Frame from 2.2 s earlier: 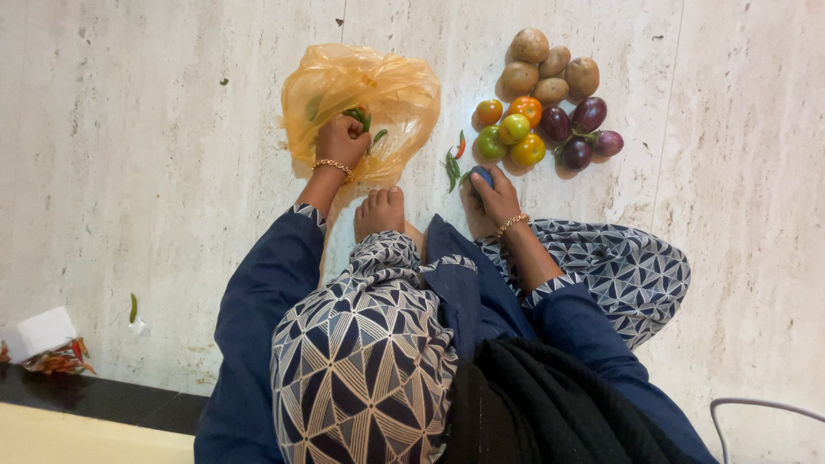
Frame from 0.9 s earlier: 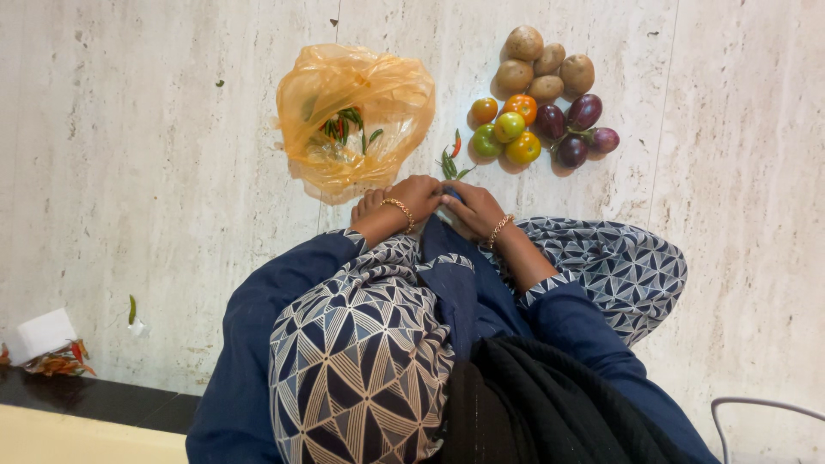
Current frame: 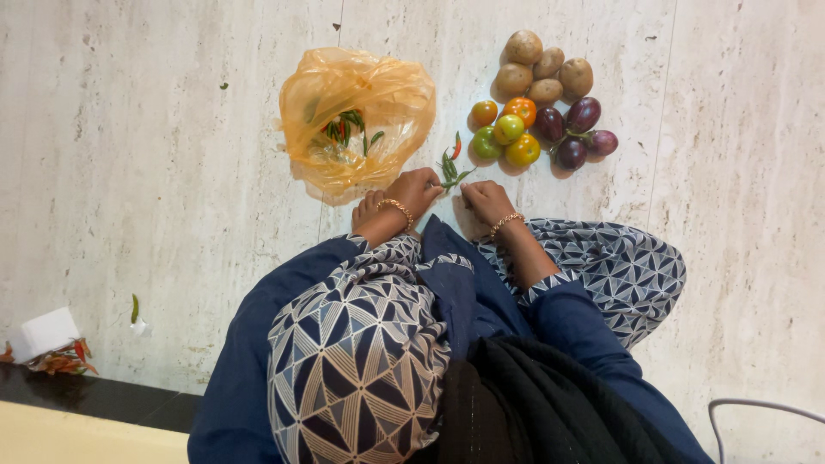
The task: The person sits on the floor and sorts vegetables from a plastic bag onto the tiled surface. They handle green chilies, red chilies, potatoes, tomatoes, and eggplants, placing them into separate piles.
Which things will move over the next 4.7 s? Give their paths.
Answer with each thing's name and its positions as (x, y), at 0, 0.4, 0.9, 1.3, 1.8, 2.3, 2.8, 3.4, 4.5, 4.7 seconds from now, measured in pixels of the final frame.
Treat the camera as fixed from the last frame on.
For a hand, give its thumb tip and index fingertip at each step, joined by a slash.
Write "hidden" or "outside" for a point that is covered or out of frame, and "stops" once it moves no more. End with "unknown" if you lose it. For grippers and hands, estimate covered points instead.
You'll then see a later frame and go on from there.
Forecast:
green chili: (458, 178) (442, 177) stops
green chili: hidden hidden hidden hidden (404, 143) (448, 185) (455, 182) (441, 170) stops
left hand: (442, 189)/(435, 185) (430, 172)/(437, 167) (386, 135)/(387, 128) (369, 152)/(359, 143) (405, 154)/(406, 148) (453, 188)/(444, 185) (452, 180)/(450, 177) (411, 139)/(415, 132) (328, 121)/(319, 118) (327, 126)/(321, 123)
right hand: (464, 185)/(468, 206) (460, 189)/(463, 202) (470, 190)/(462, 188) (466, 194)/(464, 194) (471, 185)/(462, 177) (456, 186)/(452, 185) (446, 201)/(449, 201) (445, 208)/(456, 208) stops

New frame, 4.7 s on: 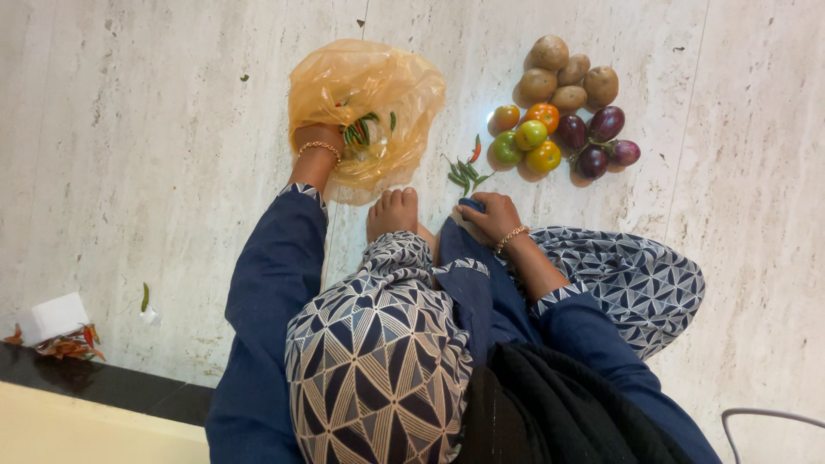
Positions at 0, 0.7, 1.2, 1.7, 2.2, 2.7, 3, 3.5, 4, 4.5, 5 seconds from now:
small blue cloth: (470, 205) (469, 206) (467, 208) (479, 197) (462, 210) (462, 210) (463, 211) (469, 213) (495, 194) (499, 190) (487, 203)
green chili: hidden hidden hidden (472, 183) (452, 194) (456, 192) (457, 191) (460, 189) (461, 185) (456, 186) hidden
left hand: (342, 122)/(335, 119) (363, 122)/(364, 114) (372, 132)/(369, 123) (457, 168)/(462, 168) (453, 197)/(451, 196) (454, 194)/(451, 196) (455, 193)/(453, 197) (450, 190)/(448, 192) (451, 178)/(448, 181) (436, 163)/(437, 149) (344, 112)/(347, 106)
right hand: (460, 209)/(470, 208) (458, 210)/(471, 210) (456, 212)/(468, 214) (492, 175)/(471, 190) (463, 199)/(453, 195) (463, 202)/(459, 208) (464, 203)/(463, 214) (470, 205)/(470, 217) (503, 183)/(494, 190) (503, 184)/(503, 182) (490, 208)/(489, 190)

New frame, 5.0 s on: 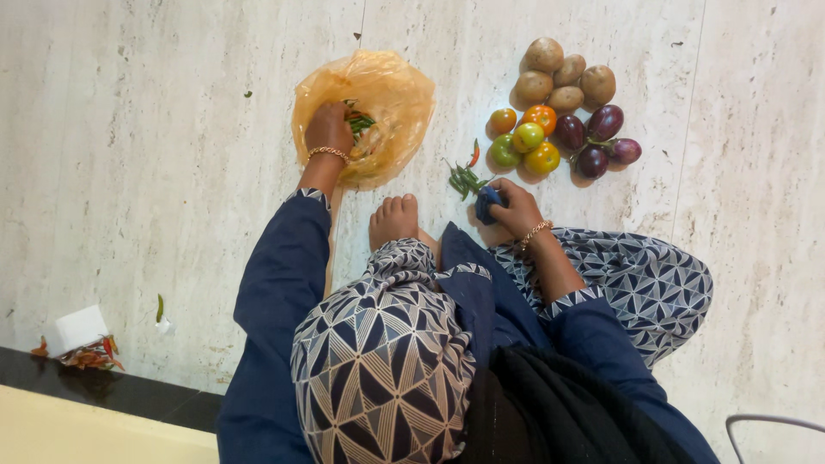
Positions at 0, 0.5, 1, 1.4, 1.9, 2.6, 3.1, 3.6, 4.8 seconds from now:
small blue cloth: (489, 204) (489, 207) (487, 200) (492, 187) (482, 212) (473, 202) (474, 210) stops
green chili: hidden hidden (378, 119) (476, 201) (475, 197) (479, 177) (466, 173) stops
left hand: (345, 120)/(347, 115) (339, 127)/(341, 130) (368, 127)/(367, 116) (459, 204)/(461, 196) (466, 206)/(466, 200) (464, 186)/(459, 181) (454, 176)/(453, 169) (415, 133)/(417, 130) (343, 139)/(340, 122)
right hand: (492, 208)/(490, 191) (494, 207)/(489, 199) (489, 204)/(493, 180) (508, 181)/(496, 175) (481, 212)/(480, 205) (479, 207)/(469, 190) (471, 208)/(470, 206) stops

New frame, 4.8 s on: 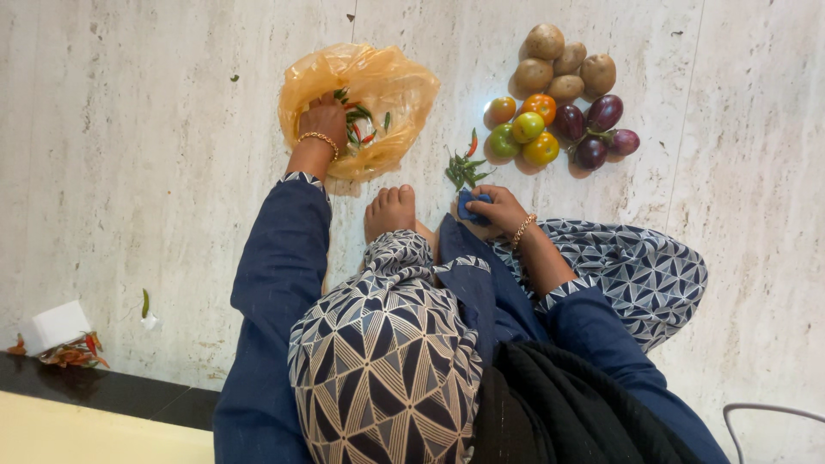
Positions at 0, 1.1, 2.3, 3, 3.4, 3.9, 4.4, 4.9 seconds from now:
orange plastic bag: (358, 110) (355, 108) (375, 112) (375, 112) (375, 112) (372, 123) stops
small blue cloth: (472, 206) (473, 204) (474, 205) (479, 200) (488, 199) stops
green chili: hidden hidden (471, 191) (464, 170) (452, 175) hidden hidden hidden
left hand: (336, 128)/(333, 110) (381, 138)/(381, 122) (471, 190)/(470, 185) (460, 157)/(458, 152) (415, 135)/(416, 127) (352, 164)/(346, 152) (363, 159)/(358, 153) (361, 176)/(358, 156)
right hand: (468, 207)/(469, 204) (471, 204)/(469, 201) (464, 203)/(460, 200) (469, 199)/(468, 204) (481, 191)/(477, 197) stops

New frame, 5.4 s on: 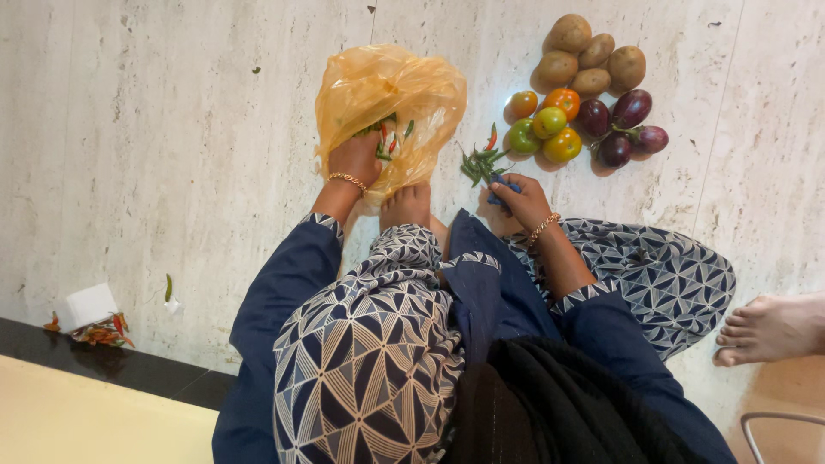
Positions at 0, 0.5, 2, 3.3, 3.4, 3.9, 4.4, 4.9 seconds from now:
green chili: (383, 156) (452, 146) hidden hidden hidden hidden hidden hidden
green chili: hidden hidden hidden (482, 194) (482, 186) (476, 162) (454, 161) (454, 161)
left hand: (371, 155)/(373, 144) (444, 150)/(441, 143) (345, 127)/(344, 108) (475, 187)/(476, 183) (477, 189)/(476, 183) (464, 160)/(461, 156) (406, 105)/(409, 100) (349, 111)/(352, 112)
right hand: (494, 186)/(491, 189) (507, 171)/(490, 176) (489, 177)/(493, 173) (497, 176)/(485, 175) (488, 185)/(476, 182) (488, 186)/(484, 188) stops

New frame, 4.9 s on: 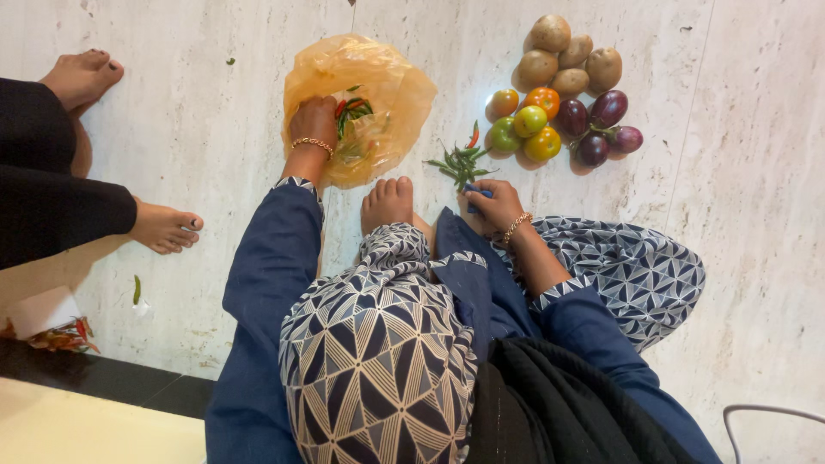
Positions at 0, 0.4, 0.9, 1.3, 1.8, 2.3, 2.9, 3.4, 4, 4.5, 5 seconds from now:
small blue cloth: (477, 196) (481, 196) (477, 183) (472, 192) (467, 201) (460, 203) (461, 203) (454, 204) (482, 180) (487, 184) (475, 184)
green chili: hidden (362, 112) (464, 180) (465, 181) (459, 153) (447, 159) hidden hidden hidden hidden hidden
green chili: hidden hidden hidden hidden hidden hidden hidden hidden hidden (440, 165) (460, 181)
left hand: (328, 110)/(332, 110) (358, 116)/(352, 108) (458, 183)/(459, 177) (460, 183)/(458, 178) (446, 156)/(449, 146) (347, 133)/(346, 129) (342, 146)/(340, 143) (341, 129)/(333, 121) (338, 128)/(336, 121) (425, 159)/(423, 152) (458, 182)/(456, 179)
right hand: (467, 194)/(465, 194) (473, 186)/(466, 187) (480, 180)/(470, 165) (465, 191)/(460, 189) (462, 203)/(462, 205) (459, 209)/(460, 202) (459, 209)/(460, 202) (458, 218)/(446, 190) (482, 178)/(481, 168) (493, 173)/(481, 173) (467, 186)/(464, 174)

